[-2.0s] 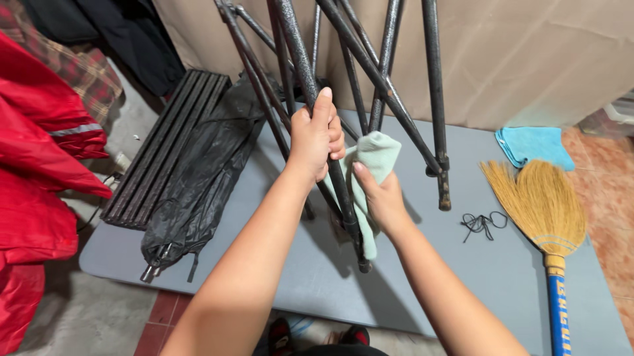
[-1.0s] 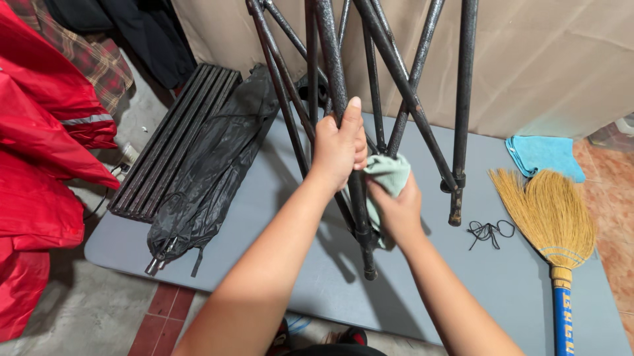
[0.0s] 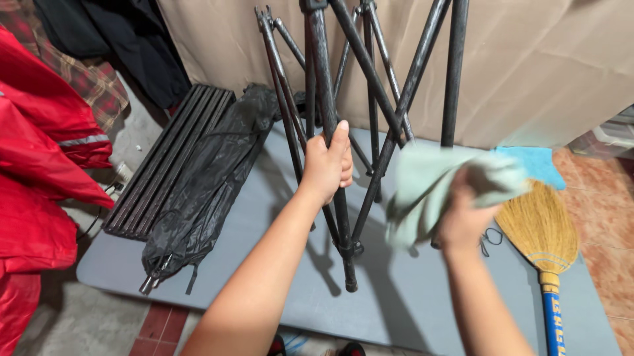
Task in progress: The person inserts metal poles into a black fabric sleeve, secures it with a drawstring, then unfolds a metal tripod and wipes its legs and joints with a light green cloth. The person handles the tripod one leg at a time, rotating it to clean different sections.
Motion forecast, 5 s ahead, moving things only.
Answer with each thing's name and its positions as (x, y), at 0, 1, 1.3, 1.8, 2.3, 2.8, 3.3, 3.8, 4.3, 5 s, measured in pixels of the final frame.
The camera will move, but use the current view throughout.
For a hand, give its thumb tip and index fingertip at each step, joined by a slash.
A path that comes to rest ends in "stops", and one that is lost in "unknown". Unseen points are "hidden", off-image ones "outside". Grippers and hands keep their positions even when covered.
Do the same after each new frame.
black metal folding stand: (371, 114) (378, 133) (373, 128) (365, 126) (361, 132) (370, 126) (374, 123) (372, 119) (372, 117) (354, 186)
light green cloth: (436, 188) (382, 128) (359, 43) (378, 110) (376, 82) (370, 114) (399, 185) (395, 189) (383, 193) (378, 209)
left hand: (345, 124)/(338, 155) (349, 142)/(336, 172) (348, 142)/(338, 172) (341, 133)/(330, 164) (346, 141)/(334, 170) (344, 138)/(334, 164) (339, 126)/(325, 158) (332, 117)/(320, 149) (332, 110)/(323, 124) (347, 156)/(348, 165)
right hand: (459, 173)/(472, 166) (370, 115)/(390, 88) (347, 39)/(363, 2) (368, 103)/(378, 77) (361, 18)/outside (359, 123)/(374, 96) (390, 179)/(411, 155) (383, 176)/(408, 153) (383, 194)/(409, 174) (365, 186)/(384, 166)

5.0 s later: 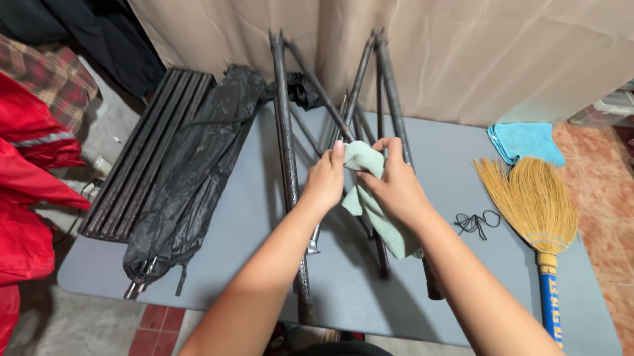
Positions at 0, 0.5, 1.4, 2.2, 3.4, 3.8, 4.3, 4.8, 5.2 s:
black metal folding stand: (349, 173) (355, 187) (357, 185) (382, 115) (382, 115) (376, 119) (378, 116) (377, 114) (373, 109)
light green cloth: (374, 198) (369, 201) (366, 214) (413, 191) (401, 214) (410, 117) (419, 161) (400, 147) (421, 156)
left hand: (340, 141)/(341, 150) (343, 150)/(344, 155) (338, 151)/(353, 181) (369, 174)/(372, 162) (411, 212)/(395, 177) (410, 134)/(397, 108) (451, 120)/(417, 108) (414, 154)/(384, 127) (473, 130)/(428, 87)
right hand: (360, 174)/(380, 151) (368, 211)/(371, 170) (362, 202)/(369, 172) (426, 184)/(441, 171) (446, 198)/(443, 176) (417, 158)/(407, 143) (455, 159)/(413, 144) (454, 156)/(414, 154) (453, 158)/(412, 147)

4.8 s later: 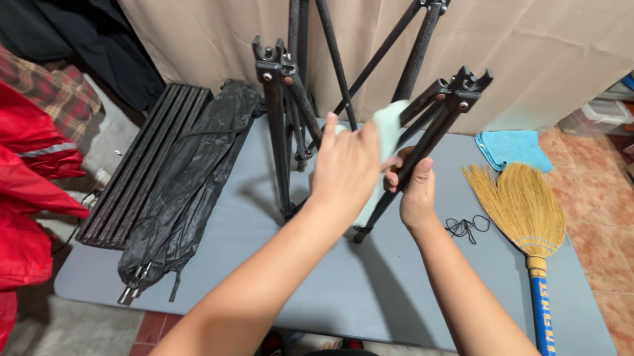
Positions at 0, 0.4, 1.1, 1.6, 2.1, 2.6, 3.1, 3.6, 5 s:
black metal folding stand: (357, 124) (353, 119) (356, 122) (349, 123) (347, 121) (347, 120) (355, 127) (355, 127) (344, 126)
light green cloth: (379, 153) (397, 161) (366, 177) (392, 164) (382, 173) (373, 174) (388, 278) (466, 204) (420, 136)
left hand: (393, 160)/(364, 135) (441, 136)/(400, 98) (359, 169)/(350, 144) (408, 63)/(441, 97) (410, 151)/(369, 114) (363, 163)/(370, 150) (397, 244)/(409, 215) (390, 182)/(402, 167) (389, 131)/(388, 116)
right hand: (430, 161)/(395, 161) (430, 163)/(394, 154) (435, 155)/(401, 162) (425, 163)/(405, 132) (422, 165)/(406, 148) (419, 153)/(405, 146) (409, 267)/(399, 209) (491, 178)/(493, 162) (421, 148)/(432, 129)

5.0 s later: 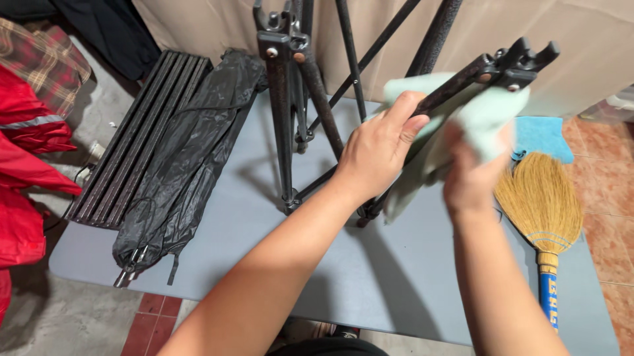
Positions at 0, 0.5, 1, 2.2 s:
light green cloth: (456, 124) (405, 185) (386, 205) (400, 196)
left hand: (422, 117)/(421, 99) (426, 111)/(427, 95) (423, 107)/(423, 91) (310, 155)/(269, 129)
right hand: (458, 138)/(469, 115) (396, 167)/(404, 160) (387, 200)/(388, 180) (416, 194)/(414, 179)

